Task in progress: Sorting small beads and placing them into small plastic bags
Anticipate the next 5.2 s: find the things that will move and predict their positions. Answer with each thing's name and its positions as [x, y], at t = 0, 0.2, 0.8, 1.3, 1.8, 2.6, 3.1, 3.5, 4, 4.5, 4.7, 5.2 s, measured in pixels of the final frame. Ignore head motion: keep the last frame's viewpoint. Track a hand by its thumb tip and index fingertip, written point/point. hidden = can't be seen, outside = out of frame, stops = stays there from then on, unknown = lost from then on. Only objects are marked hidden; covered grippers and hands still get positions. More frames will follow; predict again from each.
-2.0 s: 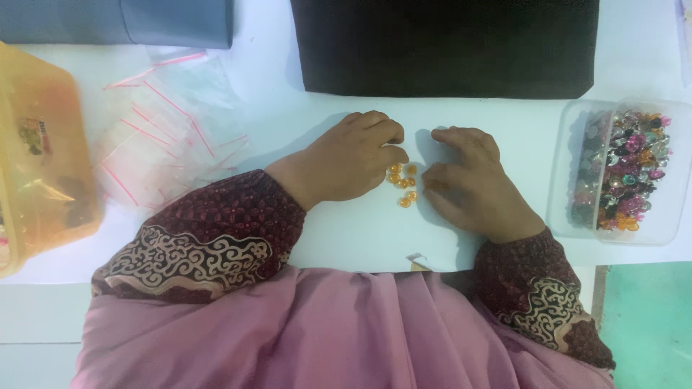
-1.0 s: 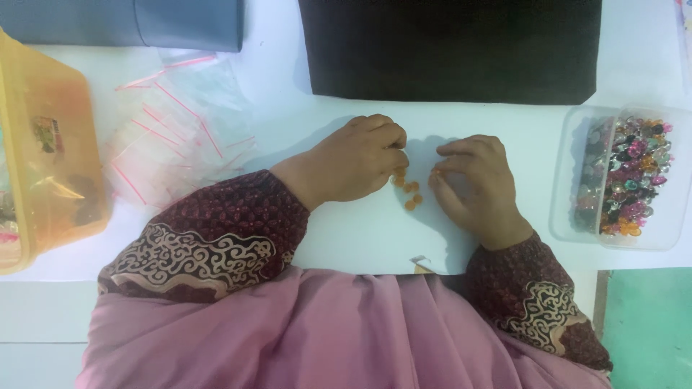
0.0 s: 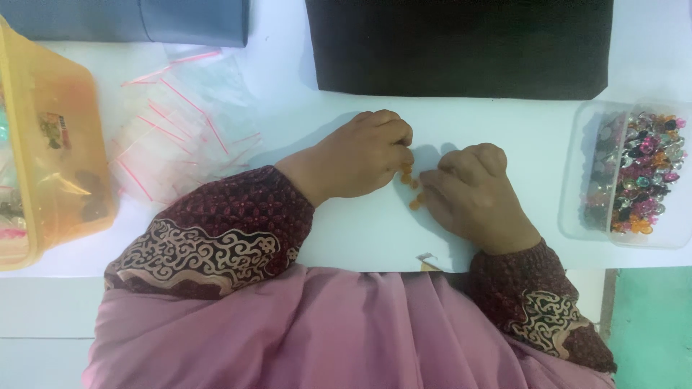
small clear zip bag with red seal: hidden hidden hidden hidden hidden hidden hidden hidden [158, 174] [170, 197] [257, 249] [671, 159]
left hand: [397, 160]/[399, 160] [415, 173]/[430, 169] [504, 211]/[531, 190] [393, 178]/[410, 161] [391, 175]/[407, 164] [400, 172]/[408, 164] [356, 262]/[367, 246] [220, 281]/[221, 271] [186, 242]/[188, 230] [196, 267]/[165, 236] [247, 301]/[179, 215] unknown
right hand: [423, 178]/[430, 180] [433, 182]/[442, 184] [560, 195]/[562, 182] [522, 166]/[510, 175] [475, 164]/[459, 151] [460, 162]/[441, 162] [463, 167]/[446, 173] [335, 198]/[310, 201] [164, 173]/[135, 172] [185, 195]/[173, 196] [298, 258]/[278, 249] [682, 220]/outside

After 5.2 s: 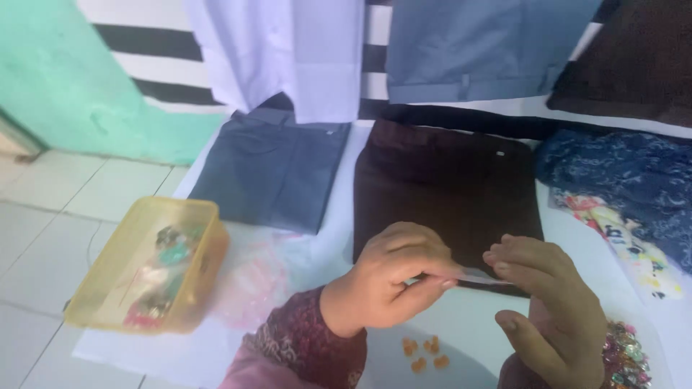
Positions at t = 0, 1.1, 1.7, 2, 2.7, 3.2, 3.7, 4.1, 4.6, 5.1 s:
small clear zip bag with red seal: [467, 277] [459, 252] [461, 255] [466, 256] [460, 234] [461, 238] [439, 259] [441, 261] [400, 302] [387, 306]
orange bead: [434, 339] [434, 339] [434, 339] [434, 339] [434, 339] [434, 339] [434, 339] [434, 339] [437, 325] [442, 309]
left hand: [452, 274]/[463, 274] [456, 253]/[448, 257] [455, 261]/[451, 256] [452, 236]/[451, 259] [418, 216]/[420, 190] [428, 211]/[432, 192] [448, 289]/[463, 235] [457, 286]/[463, 230] [417, 329]/[415, 288] [402, 334]/[401, 291]
right hand: [501, 314]/[497, 270] [488, 254]/[465, 259] [475, 259]/[475, 258] [471, 262]/[476, 262] [482, 260]/[494, 242] [475, 260]/[490, 243] [454, 254]/[458, 253] [453, 254]/[454, 245] [439, 319]/[437, 306] [451, 343]/[442, 342]

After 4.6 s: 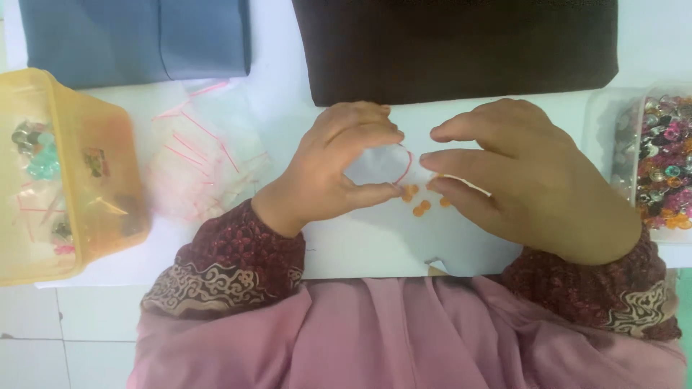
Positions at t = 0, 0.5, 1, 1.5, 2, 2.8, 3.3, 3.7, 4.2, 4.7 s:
small clear zip bag with red seal: [378, 165] [366, 166] [405, 136] [374, 99] [394, 127] [423, 114] [395, 134] [398, 134] [402, 133] [410, 156]
orange bead: [441, 175] [446, 161] [451, 145] hidden hidden hidden hidden hidden hidden hidden
orange bead: [448, 202] [448, 202] [448, 202] [448, 202] [448, 202] [448, 202] [463, 193] [480, 182] [517, 158] hidden
left hand: [409, 192]/[398, 141] [391, 193]/[380, 142] [434, 171]/[443, 102] [400, 147]/[397, 63] [410, 165]/[419, 102] [431, 161]/[449, 78] [399, 183]/[423, 121] [400, 180]/[424, 114] [408, 182]/[429, 111] [417, 207]/[447, 137]
right hand: [438, 179]/[433, 166] [453, 181]/[442, 183] [465, 130]/[459, 135] [432, 184]/[450, 184] [415, 178]/[422, 207] [508, 146]/[514, 118] [448, 194]/[447, 179] [442, 187]/[454, 184] [505, 166]/[526, 158] [468, 168]/[474, 153]

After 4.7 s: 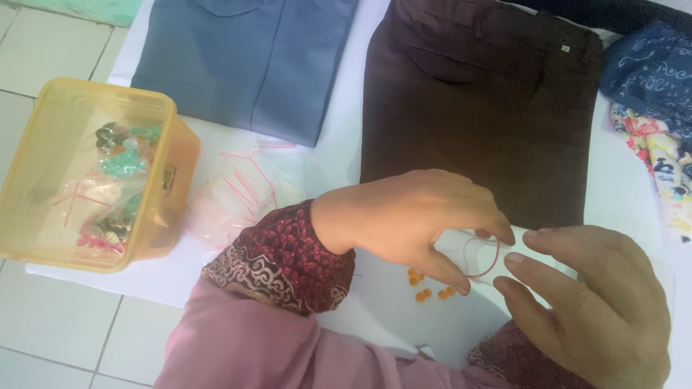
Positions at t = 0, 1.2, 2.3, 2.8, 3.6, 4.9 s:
small clear zip bag with red seal: [470, 252] [451, 262] [424, 211] [434, 215] [442, 240] [446, 258]
left hand: [467, 292]/[503, 247] [451, 301]/[475, 260] [421, 245]/[446, 201] [428, 246]/[454, 211] [441, 271]/[466, 237] [447, 290]/[472, 253]
right hand: [507, 272]/[518, 264] [474, 292]/[473, 275] [420, 271]/[427, 285] [473, 304]/[479, 294] [421, 302]/[442, 294] [482, 294]/[470, 271]

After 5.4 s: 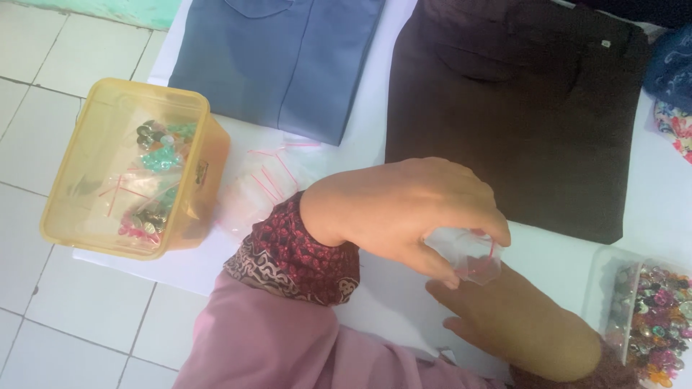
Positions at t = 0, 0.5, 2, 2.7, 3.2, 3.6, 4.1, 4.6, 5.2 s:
small clear zip bag with red seal: [467, 253] [469, 256] [472, 260] [455, 226] [460, 243] [449, 235] [457, 247] [476, 250] [452, 234]
left hand: [463, 290]/[493, 254] [467, 289]/[496, 255] [468, 292]/[502, 259] [456, 256]/[482, 226] [452, 273]/[491, 238] [441, 263]/[477, 231] [447, 274]/[492, 242] [469, 277]/[504, 243] [454, 271]/[484, 226]
right hand: [453, 325]/[450, 298] [457, 297]/[450, 291] [522, 280]/[501, 261] [469, 295]/[472, 279] [437, 271]/[454, 282] [480, 315]/[466, 286] [483, 298]/[477, 296] [543, 312]/[546, 290] [541, 303]/[521, 289]

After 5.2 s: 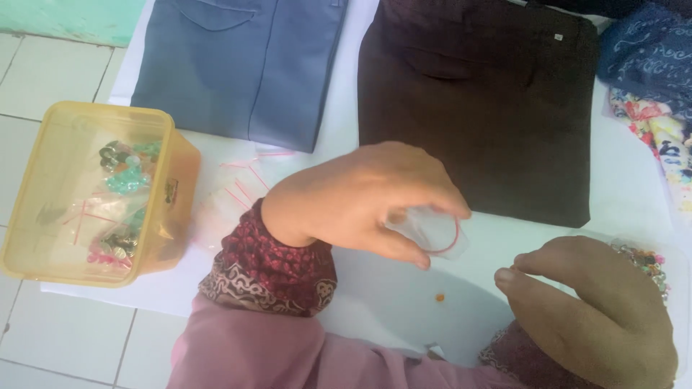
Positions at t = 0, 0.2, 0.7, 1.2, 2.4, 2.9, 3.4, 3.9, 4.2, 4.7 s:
small clear zip bag with red seal: [429, 230] [441, 236] [437, 253] [438, 258] [432, 225] [425, 213] [437, 229] [404, 168] [404, 201] [410, 223]
left hand: [434, 267]/[459, 220] [437, 269]/[464, 226] [440, 292]/[464, 242] [437, 283]/[461, 247] [426, 252]/[454, 222] [422, 247]/[445, 207] [430, 265]/[461, 221] [411, 205]/[423, 149] [406, 236]/[429, 187] [417, 257]/[435, 211]
right hand: [520, 291]/[500, 279] [523, 313]/[508, 292] [453, 244]/[439, 240] [432, 247]/[431, 249] [477, 258]/[470, 259] [444, 304]/[442, 292] [495, 292]/[507, 283] [465, 255]/[472, 242] [408, 240]/[394, 217] [428, 241]/[421, 240]

